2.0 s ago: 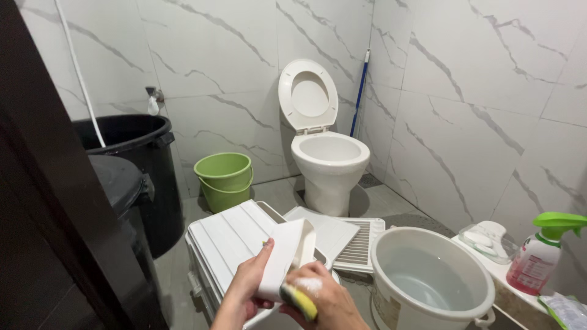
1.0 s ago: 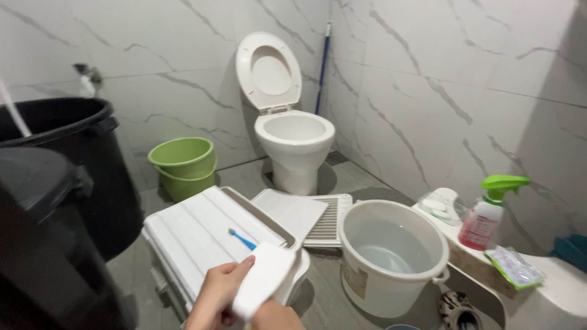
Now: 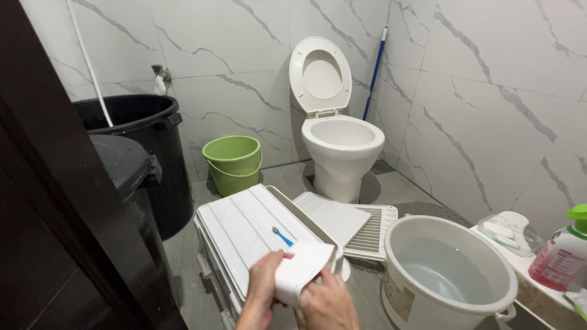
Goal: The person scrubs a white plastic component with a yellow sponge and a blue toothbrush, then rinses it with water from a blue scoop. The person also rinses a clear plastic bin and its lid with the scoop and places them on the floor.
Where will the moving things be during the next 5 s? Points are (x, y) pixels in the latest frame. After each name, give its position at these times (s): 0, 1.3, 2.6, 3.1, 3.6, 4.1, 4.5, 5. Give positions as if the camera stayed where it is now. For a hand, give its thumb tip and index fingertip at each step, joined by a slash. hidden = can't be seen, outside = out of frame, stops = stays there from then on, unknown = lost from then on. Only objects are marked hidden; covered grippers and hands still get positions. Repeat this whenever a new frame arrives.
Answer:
white plastic utensil holder: (303, 269) (295, 250) (293, 269) (294, 265) (303, 287) (302, 276) (311, 294) (311, 271)
yellow sponge: hidden (340, 275) (322, 272) (302, 281) (313, 307) (323, 290) (324, 295) (327, 301)
left hand: (278, 252)/(290, 259) (262, 246)/(267, 239) (261, 256)/(270, 256) (268, 263)/(275, 260) (293, 270)/(302, 276) (289, 262)/(298, 265) (298, 267)/(306, 276) (299, 243)/(303, 263)
right hand: (303, 306)/(304, 287) (331, 280)/(335, 262) (324, 282)/(316, 262) (316, 284)/(303, 267) (300, 299)/(290, 291) (311, 301)/(309, 271) (310, 321)/(310, 304) (311, 312)/(306, 285)

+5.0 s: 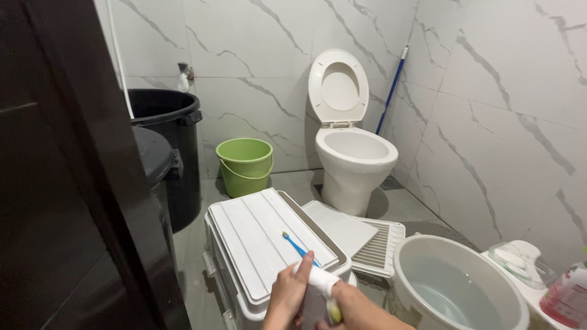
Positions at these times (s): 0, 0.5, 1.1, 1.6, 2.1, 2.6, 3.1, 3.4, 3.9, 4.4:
white plastic utensil holder: (321, 280) (308, 290) (326, 309) (319, 311) (311, 309) (312, 304) (313, 256) (316, 263) (339, 285) (336, 280)
yellow sponge: (335, 313) (343, 295) hidden hidden hidden hidden hidden (326, 293) hidden hidden
left hand: (311, 252)/(312, 272) (301, 246)/(312, 267) (323, 266)/(324, 290) (316, 259)/(322, 282) (304, 255)/(315, 282) (298, 244)/(308, 268) (290, 249)/(308, 264) (291, 252)/(307, 263) (314, 268)/(319, 274) (314, 268)/(318, 263)
right hand: (319, 322)/(314, 294) (340, 312)/(333, 268) (333, 320)/(322, 300) (335, 327)/(324, 311) (322, 329)/(312, 303) (320, 301)/(313, 275) (331, 300)/(320, 278) (328, 313)/(315, 307) outside/(315, 323) outside/(323, 310)

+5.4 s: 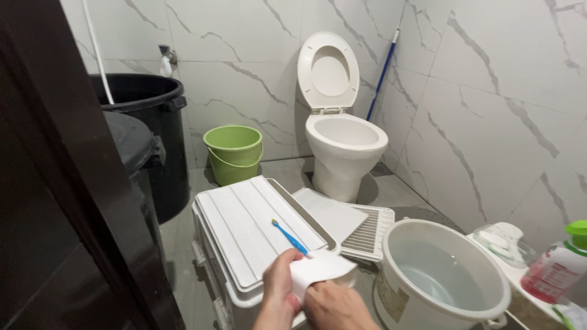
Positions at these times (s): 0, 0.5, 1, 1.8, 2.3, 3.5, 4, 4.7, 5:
white plastic utensil holder: (321, 272) (318, 275) (310, 273) (304, 259) (315, 255) (319, 274) (315, 283) (310, 277) (322, 274)
left hand: (298, 251)/(303, 254) (304, 254)/(304, 254) (293, 254)/(294, 260) (280, 247)/(287, 246) (290, 244)/(288, 245) (297, 257)/(302, 257) (298, 262)/(299, 264) (298, 258)/(307, 261) (302, 237)/(317, 245)
right hand: (313, 309)/(313, 296) (318, 320)/(300, 290) (315, 308)/(304, 297) (317, 296)/(298, 288) (318, 292)/(306, 281) (317, 313)/(312, 306) (323, 311)/(316, 306) (310, 299)/(311, 294) (317, 249)/(318, 244)

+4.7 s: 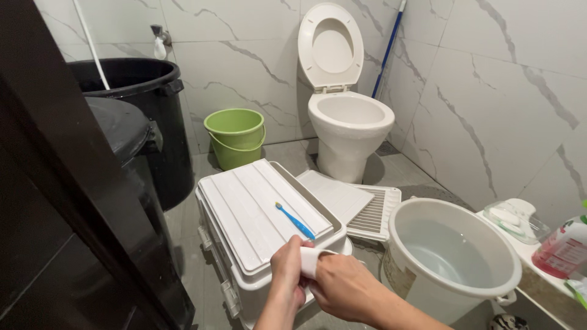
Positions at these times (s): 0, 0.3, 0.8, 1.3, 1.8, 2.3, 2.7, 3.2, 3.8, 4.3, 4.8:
white plastic utensil holder: (313, 260) (324, 258) (312, 250) (315, 249) (319, 242) (322, 248) (316, 243) (307, 243) (306, 246) (321, 263) (317, 257)
yellow sponge: hidden hidden (325, 217) (324, 266) (323, 310) (325, 312) (327, 307) (329, 301) (310, 284) (312, 264) (314, 245)
left hand: (300, 242)/(309, 245) (302, 222)/(319, 229) (290, 223)/(311, 241) (287, 226)/(317, 261) (299, 232)/(314, 235) (314, 239)/(314, 254) (310, 227)/(313, 244) (303, 231)/(305, 245) (286, 232)/(296, 240) (304, 244)/(310, 254) (297, 242)/(305, 249)
right hand: (313, 284)/(314, 278) (318, 233)/(319, 228) (343, 241)/(314, 234) (338, 274)/(325, 258) (314, 295)/(304, 274) (314, 282)/(309, 270) (315, 289)/(311, 268) (300, 282)/(300, 261) (310, 296)/(293, 276) (309, 307)/(299, 293) (317, 293)/(309, 290)

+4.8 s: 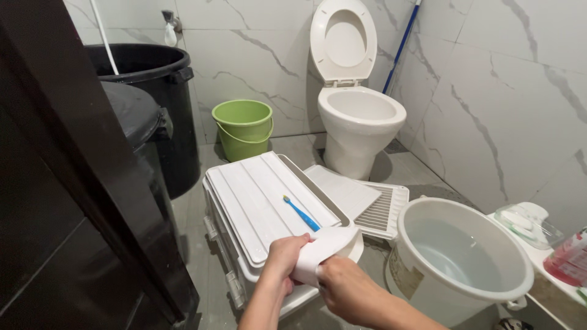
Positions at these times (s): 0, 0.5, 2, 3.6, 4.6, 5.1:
white plastic utensil holder: (327, 250) (299, 226) (325, 247) (326, 224) (317, 216) (327, 208)
yellow sponge: (328, 238) (331, 218) hidden (275, 254) (329, 205) (331, 245)
left hand: (306, 234)/(314, 242) (277, 219)/(290, 223) (310, 205)/(318, 224) (291, 213)/(328, 217) (304, 211)/(315, 209) (309, 213)/(319, 212)
right hand: (327, 286)/(318, 283) (332, 239)/(333, 235) (323, 254)/(316, 233) (292, 256)/(276, 236) (328, 214)/(318, 207) (333, 232)/(350, 222)

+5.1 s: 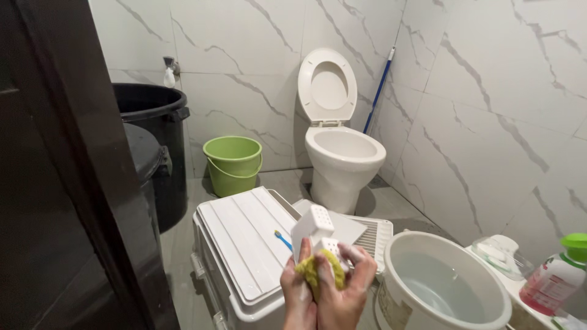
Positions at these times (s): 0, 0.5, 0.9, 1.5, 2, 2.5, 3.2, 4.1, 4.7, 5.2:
white plastic utensil holder: (316, 237) (300, 245) (255, 246) (272, 258) (267, 254) (256, 250) (288, 267) (289, 272) (285, 268) (282, 268)
yellow sponge: (320, 269) (361, 272) (311, 237) (289, 206) (299, 225) (309, 244) stops
blue toothbrush: (284, 241) (284, 241) (284, 241) (284, 241) (282, 228) (281, 216) (309, 244) (314, 246) (307, 249) (304, 246)
left hand: (299, 240)/(308, 240) (279, 238)/(293, 240) (233, 237)/(249, 240) (252, 243)/(262, 248) (246, 244)/(257, 254) (237, 244)/(253, 248) (269, 258)/(289, 260) (270, 264)/(290, 264) (270, 265)/(290, 266) (265, 267)/(280, 267)
right hand: (322, 258)/(337, 249) (372, 250)/(369, 247) (314, 223)/(318, 213) (295, 196)/(289, 188) (285, 236)/(288, 234) (289, 217)/(285, 220) (321, 253)/(312, 258) (321, 257)/(314, 258) (317, 258)/(310, 262) (316, 255)/(310, 262)

